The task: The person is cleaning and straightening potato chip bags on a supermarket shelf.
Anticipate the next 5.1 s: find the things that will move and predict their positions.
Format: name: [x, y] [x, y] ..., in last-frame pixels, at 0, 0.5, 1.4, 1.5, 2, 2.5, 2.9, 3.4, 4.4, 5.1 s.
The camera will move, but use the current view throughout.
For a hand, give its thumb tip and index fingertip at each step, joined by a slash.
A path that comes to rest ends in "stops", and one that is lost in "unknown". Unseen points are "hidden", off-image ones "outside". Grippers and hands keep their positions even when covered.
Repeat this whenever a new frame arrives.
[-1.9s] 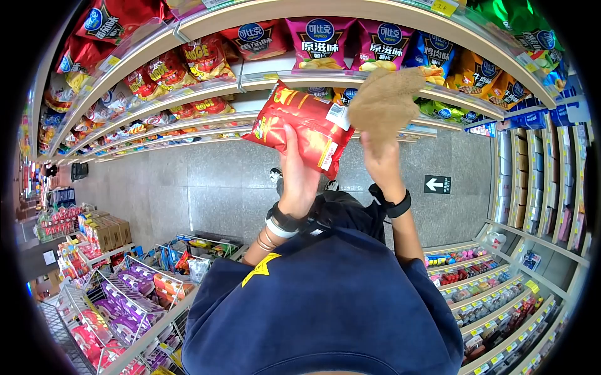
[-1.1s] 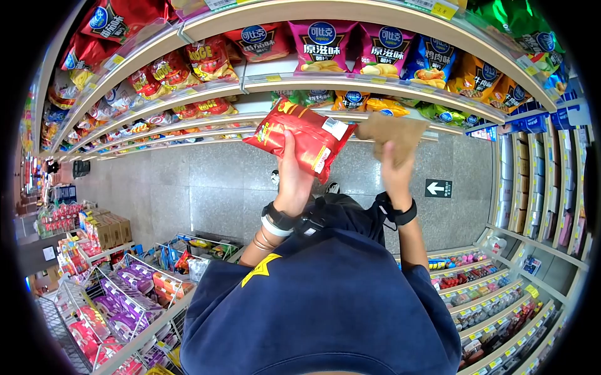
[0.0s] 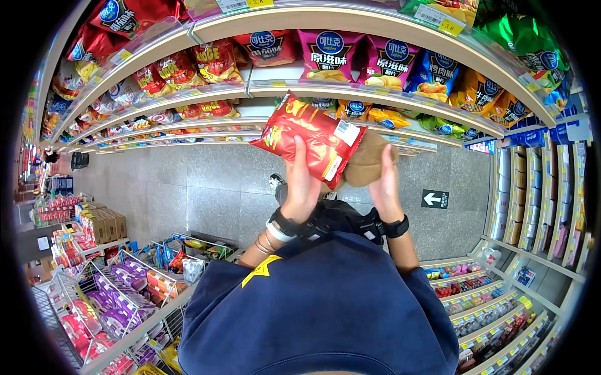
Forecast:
red tomato-flavor chip bag: [309, 139] [295, 122] [323, 130] [323, 129] [299, 137] [239, 89] [258, 75] [260, 54] [260, 58] [265, 58]
brown cleaning cloth: [367, 159] [338, 180] [350, 179] [354, 173] [328, 151] [307, 134] [274, 142] [285, 99] [279, 108] [271, 115]
left hand: [293, 139]/[303, 130] [281, 128]/[283, 118] [346, 170]/[324, 144] [345, 174]/[329, 146] [303, 178]/[284, 127] [250, 122]/[228, 93] [252, 107]/[235, 71] [243, 72]/[234, 56] [253, 63]/[248, 63] [254, 64]/[248, 69]
right hand: [391, 145]/[376, 137] [348, 170]/[331, 166] [321, 176]/[338, 147] [328, 160]/[342, 139] [319, 155]/[328, 133] [309, 130]/[320, 121] [276, 115]/[291, 119] [287, 72]/[295, 68] [275, 71]/[289, 75] [280, 76]/[297, 76]

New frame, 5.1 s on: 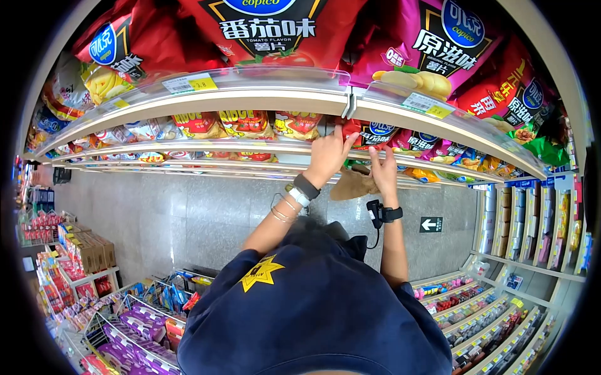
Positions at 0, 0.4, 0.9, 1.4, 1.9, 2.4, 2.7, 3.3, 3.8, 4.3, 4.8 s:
brown cleaning cloth: [354, 184] [367, 204] [384, 244] [383, 241] [378, 241] [384, 245] [387, 248] stops
left hand: [355, 135]/[339, 135] [356, 167]/[351, 150] [389, 147]/[393, 148] [378, 148]/[387, 148] [347, 161]/[343, 146] [399, 173]/[392, 142] [403, 160]/[384, 136] [410, 160]/[386, 137] [413, 158]/[388, 140] [405, 154]/[385, 151] [412, 155]/[388, 154]
right hand: [370, 148]/[378, 146] [382, 183]/[384, 173] [402, 222]/[399, 217] [399, 221]/[396, 218] [392, 220]/[388, 217] [400, 224]/[396, 221] [403, 228]/[399, 225] [401, 230]/[397, 228] [402, 234]/[398, 232] stops

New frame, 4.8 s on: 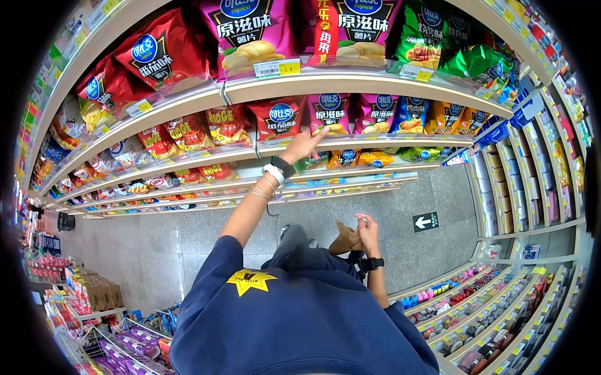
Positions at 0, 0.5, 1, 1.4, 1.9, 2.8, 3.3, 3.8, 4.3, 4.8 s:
brown cleaning cloth: [346, 239] [344, 239] [345, 239] [341, 237] [344, 230] [334, 222] [304, 216] [254, 169] [235, 145] [233, 148]
left hand: [326, 129]/[312, 139] [324, 130]/[310, 141] [322, 142]/[310, 131] [318, 146]/[312, 120] [316, 155]/[319, 132] [324, 219]/[328, 202] [299, 214]/[296, 212] [249, 225]/[252, 220] [229, 274]/[228, 271] [188, 289]/[193, 282]
right hand: [358, 217]/[354, 215] [358, 216]/[354, 215] [358, 216]/[354, 215] [352, 215]/[348, 214] [353, 207]/[350, 206] [332, 200]/[329, 199] [298, 217]/[301, 192] [260, 183]/[260, 163] [236, 136]/[241, 125] [227, 137]/[234, 130]

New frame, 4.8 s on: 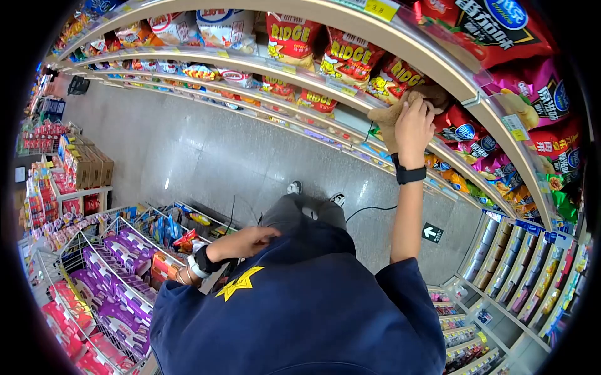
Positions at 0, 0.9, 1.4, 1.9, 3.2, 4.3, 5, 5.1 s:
left hand: [269, 249]/[277, 240] [278, 220]/[291, 209] [273, 203]/[287, 192] [273, 220]/[278, 208] [262, 213]/[269, 203] [268, 208]/[276, 198] [256, 200]/[259, 194] [255, 197]/[258, 191]
right hand: [406, 105]/[416, 104] [354, 176]/[355, 165] [295, 207]/[296, 200] [288, 204]/[289, 203] [289, 198]/[290, 199] [279, 198]/[276, 192] [273, 203]/[265, 194] [273, 201]/[266, 196]

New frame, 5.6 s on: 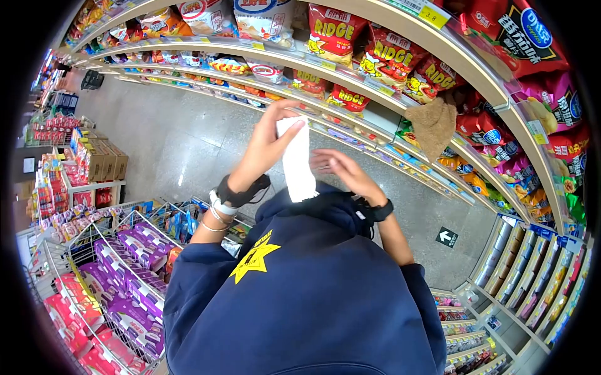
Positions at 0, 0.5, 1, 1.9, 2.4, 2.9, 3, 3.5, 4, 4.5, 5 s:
folded stack of white tissues: [297, 159] [340, 160] [346, 152] [347, 152] [341, 155] [341, 153] [338, 154] [295, 159] [291, 168] [285, 208] [264, 249]
single white tissue sheet: hidden hidden hidden hidden hidden hidden hidden [414, 162] [347, 176] [328, 187] hidden
left hand: [300, 125]/[298, 103] [344, 134]/[341, 105] [358, 155]/[355, 128] [357, 160]/[356, 136] [346, 161]/[342, 133] [334, 156]/[325, 131] [330, 157]/[323, 134] [283, 159]/[305, 137] [296, 169]/[299, 156] [287, 212]/[296, 203] [243, 264]/[281, 253]
right hand: [328, 163]/[315, 152] [358, 163]/[340, 165] [354, 163]/[361, 158] [350, 170]/[363, 150] [356, 167]/[364, 164] [385, 165]/[392, 158] [391, 165]/[396, 154] [432, 177]/[440, 178] [369, 184]/[361, 181] [330, 178]/[331, 173] [312, 200]/[305, 199]

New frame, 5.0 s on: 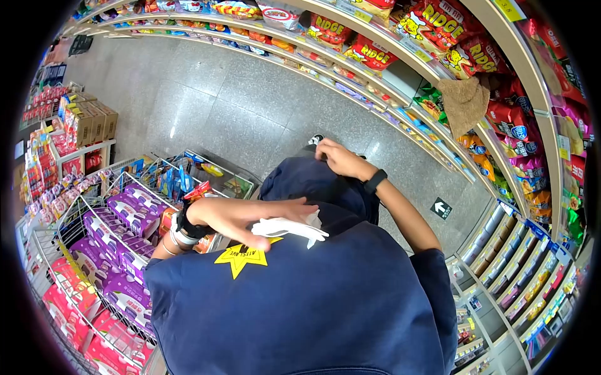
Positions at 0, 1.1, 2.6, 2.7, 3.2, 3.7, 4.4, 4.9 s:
folded stack of white tissues: [289, 229] [289, 176] [364, 170] [361, 169] hidden hidden hidden hidden
single white tissue sheet: hidden hidden hidden hidden hidden [416, 191] [410, 187] [441, 168]
left hand: [265, 252]/[306, 231] [284, 185]/[287, 170] [328, 181]/[330, 176] [324, 180]/[328, 173] [335, 189]/[338, 184] [315, 163]/[311, 161] [322, 163]/[310, 168] [381, 189]/[392, 149]
right hand: [327, 160]/[320, 159] [331, 177]/[349, 182] [329, 156]/[327, 154] [331, 156]/[331, 155] [343, 164]/[351, 170] [430, 166]/[425, 157] [420, 187]/[423, 173] [470, 181]/[474, 159]

